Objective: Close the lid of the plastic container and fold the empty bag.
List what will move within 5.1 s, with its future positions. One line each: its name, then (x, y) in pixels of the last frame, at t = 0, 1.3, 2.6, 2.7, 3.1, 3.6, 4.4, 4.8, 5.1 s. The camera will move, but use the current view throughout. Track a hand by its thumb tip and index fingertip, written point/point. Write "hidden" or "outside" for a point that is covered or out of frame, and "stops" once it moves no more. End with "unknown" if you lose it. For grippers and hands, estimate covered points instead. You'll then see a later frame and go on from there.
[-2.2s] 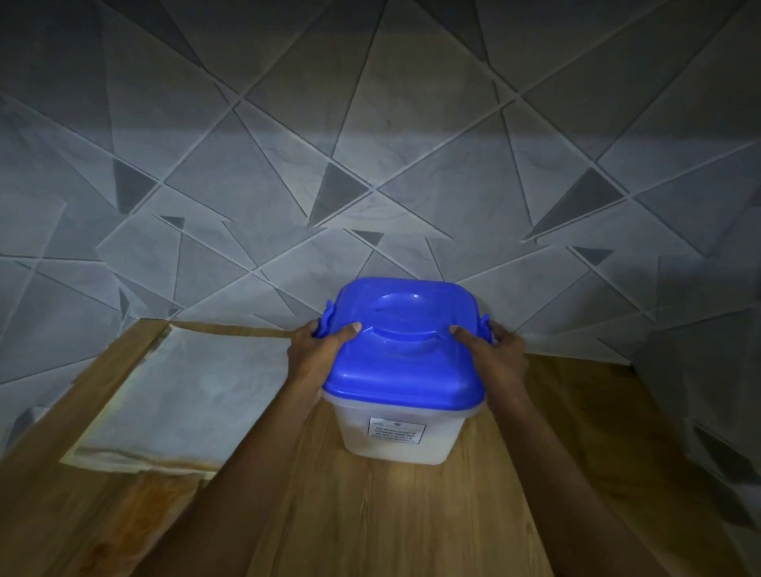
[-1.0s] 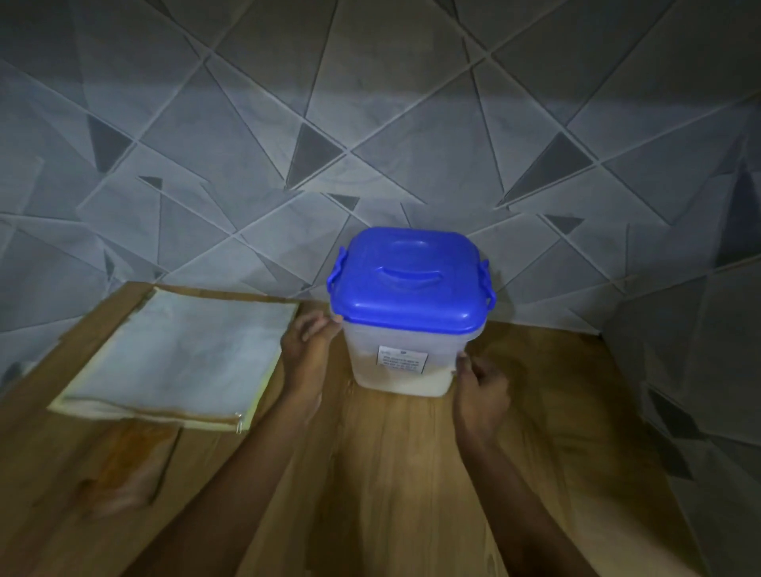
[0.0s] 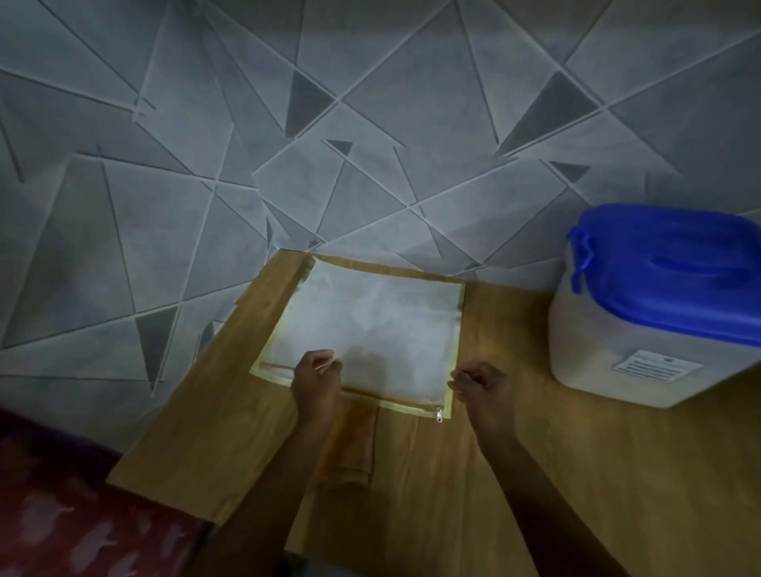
empty printed zipper bag: (369, 335) (403, 326) (424, 375) (420, 379) (420, 369) (414, 359) (400, 381) (331, 462) (236, 556)
left hand: (339, 362)/(335, 356) (420, 368)/(426, 355) (385, 380)/(385, 366) (383, 386)/(381, 379) (379, 393)/(376, 408) (379, 384)/(363, 399) (344, 422)/(341, 405) (275, 543)/(265, 525) outside
right hand: (455, 374)/(452, 372) (462, 358)/(445, 363) (484, 390)/(469, 381) (488, 392)/(470, 382) (450, 400)/(456, 384) (449, 387)/(451, 377) (440, 430)/(453, 377) (377, 486)/(368, 449) (285, 562)/(277, 537)

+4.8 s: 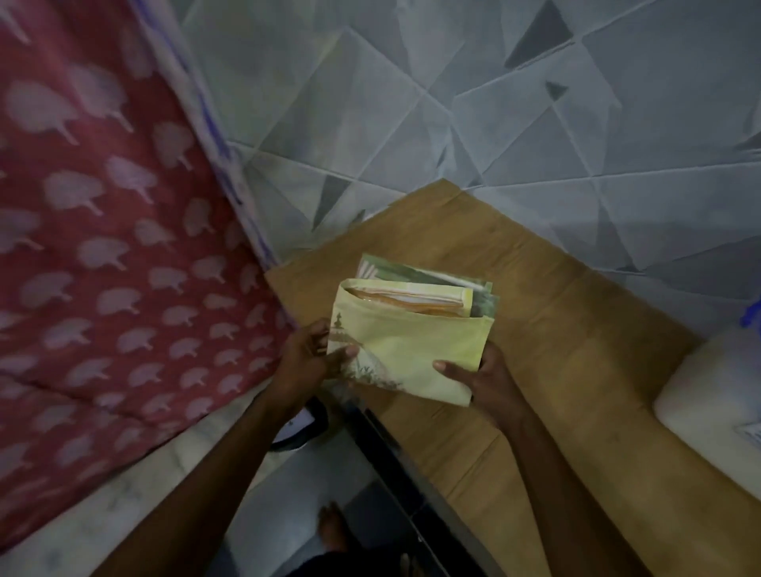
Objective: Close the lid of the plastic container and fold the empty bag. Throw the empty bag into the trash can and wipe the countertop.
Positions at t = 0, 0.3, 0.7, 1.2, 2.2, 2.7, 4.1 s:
empty printed zipper bag: (411, 333) (326, 350) (258, 367) (282, 388) (311, 393) (288, 422) hidden
lavender plastic dustpan: (294, 425) (294, 425) (294, 425) (294, 425) (243, 435) (248, 428) (264, 403)
left hand: (355, 349)/(354, 336) (265, 371)/(264, 359) (174, 389)/(178, 382) (222, 412)/(224, 410) (201, 466)/(198, 467) (210, 467)/(207, 464) (173, 438)/(171, 437)
right hand: (438, 365)/(443, 340) (352, 371)/(354, 354) (265, 383)/(272, 360) (277, 400)/(287, 382) (304, 411)/(309, 401) (287, 420)/(295, 409) (270, 413)/(266, 409)

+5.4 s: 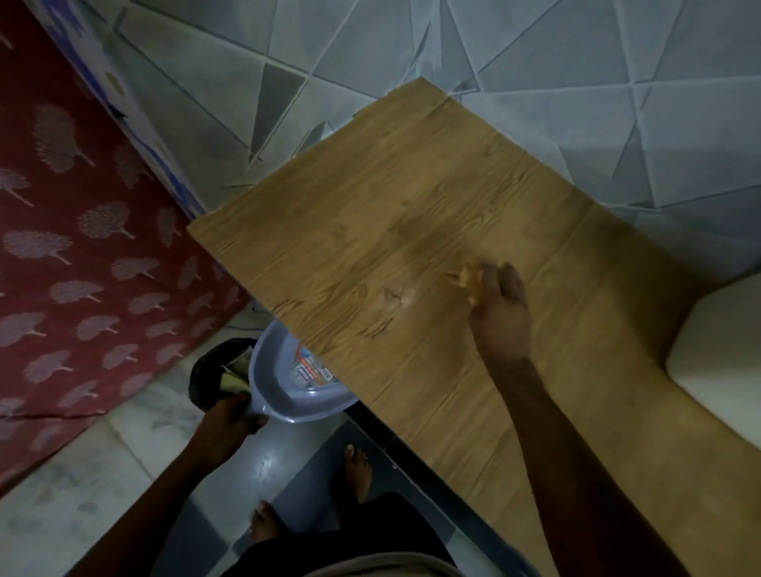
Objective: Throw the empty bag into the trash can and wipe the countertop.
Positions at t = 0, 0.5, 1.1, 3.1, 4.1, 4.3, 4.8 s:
lavender plastic dustpan: (297, 378) (298, 372) (288, 362) (270, 334) (281, 352) (287, 364) (317, 393)
orange cloth: (473, 282) (456, 277) (408, 288) (311, 270) (386, 230) (298, 329) (397, 303)
left hand: (261, 417)/(257, 424) (269, 408)/(273, 400) (256, 402)/(262, 385) (259, 366)/(264, 361) (257, 399)/(256, 397) (266, 402)/(267, 404) (297, 440)/(299, 440)
right hand: (478, 303)/(490, 269) (437, 295)/(458, 266) (420, 297)/(422, 283) (324, 279)/(325, 267) (385, 247)/(392, 226) (315, 343)/(314, 343) (399, 326)/(399, 304)

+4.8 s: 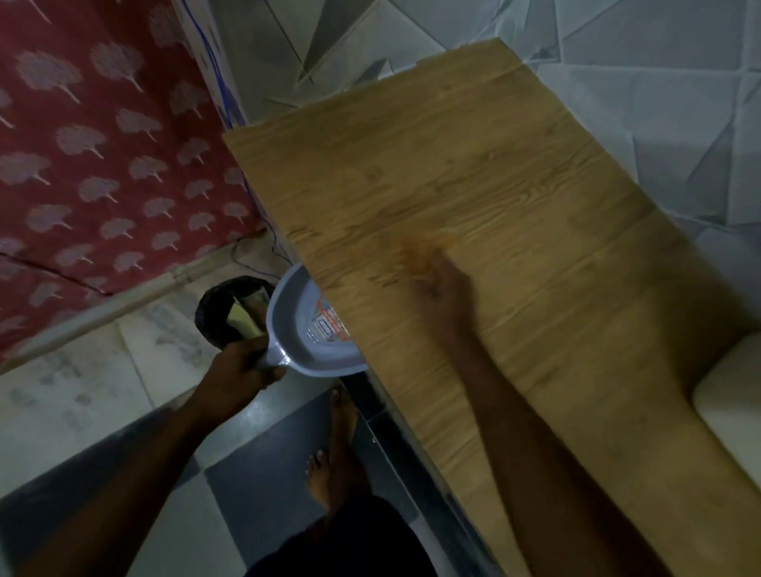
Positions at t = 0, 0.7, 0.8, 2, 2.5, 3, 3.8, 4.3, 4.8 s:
lavender plastic dustpan: (313, 327) (335, 358) (336, 359) (385, 420) (400, 448) (417, 479) (434, 530) outside outside
orange cloth: (416, 256) (402, 293) (368, 315) (575, 334) (641, 373) (465, 456) (540, 523) (484, 562) (740, 545)
left hand: (282, 368)/(284, 367) (301, 402)/(306, 402) (302, 400)/(304, 400) (366, 451)/(375, 450) (383, 484)/(376, 495) (385, 526)/(380, 539) outside outside outside
right hand: (413, 280)/(418, 259) (402, 319)/(404, 301) (370, 337)/(370, 338) (560, 355)/(569, 337) (641, 381)/(642, 376) (479, 473)/(478, 463) (539, 531)/(565, 533) outside/(491, 576) (709, 554)/(706, 532)

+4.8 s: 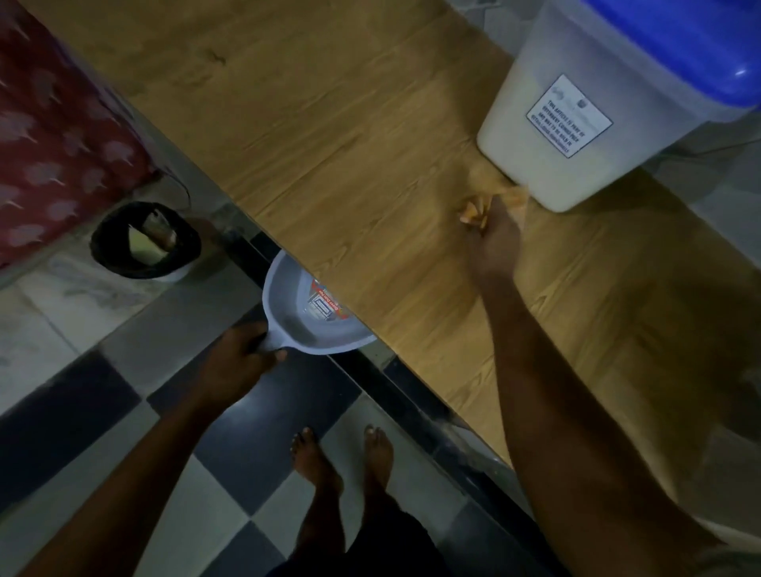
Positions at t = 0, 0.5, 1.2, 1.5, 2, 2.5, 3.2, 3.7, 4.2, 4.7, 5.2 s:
lavender plastic dustpan: (312, 309) (326, 321) (356, 344) (370, 360) (382, 376) (386, 406) (418, 407) (436, 415) (427, 410) (438, 421) (445, 435)
orange cloth: (490, 208) (486, 220) (498, 253) (499, 266) (531, 293) (399, 378) (483, 376) (513, 342) (541, 310) (599, 303) (502, 414)
left hand: (286, 352)/(284, 349) (308, 367)/(305, 356) (328, 390)/(328, 396) (346, 408)/(344, 415) (357, 427)/(359, 428) (363, 447)/(363, 455) (393, 461)/(385, 462) (430, 465)/(409, 460) (406, 454)/(410, 457) (413, 472)/(420, 479) (429, 494)/(412, 490)
right hand: (468, 220)/(474, 215) (497, 236)/(491, 223) (494, 270)/(502, 259) (499, 288)/(494, 270) (526, 312)/(534, 304) (415, 401)/(405, 394) (485, 398)/(479, 375) unknown

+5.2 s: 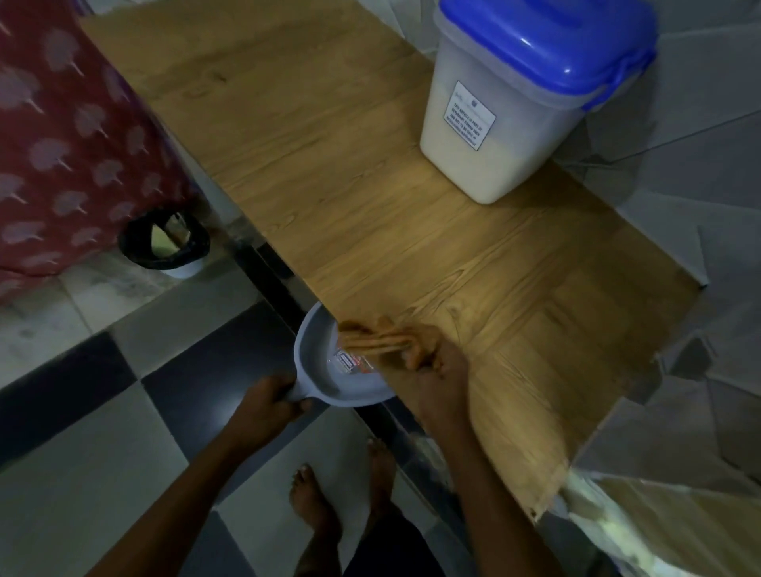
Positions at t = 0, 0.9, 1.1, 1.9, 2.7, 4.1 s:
lavender plastic dustpan: (341, 360) (371, 402) (368, 400) (227, 350) (109, 244) (3, 113)
orange cloth: (386, 341) (489, 373) (479, 372) (253, 324) (159, 201) (38, 95)
left hand: (314, 402)/(307, 406) (334, 458)/(341, 457) (336, 455)/(340, 454) (198, 416)/(199, 410) (75, 304)/(78, 297) outside
right hand: (402, 357)/(396, 340) (497, 387)/(490, 363) (472, 405)/(476, 377) (269, 340)/(260, 331) (168, 220)/(157, 203) (41, 108)/(36, 104)

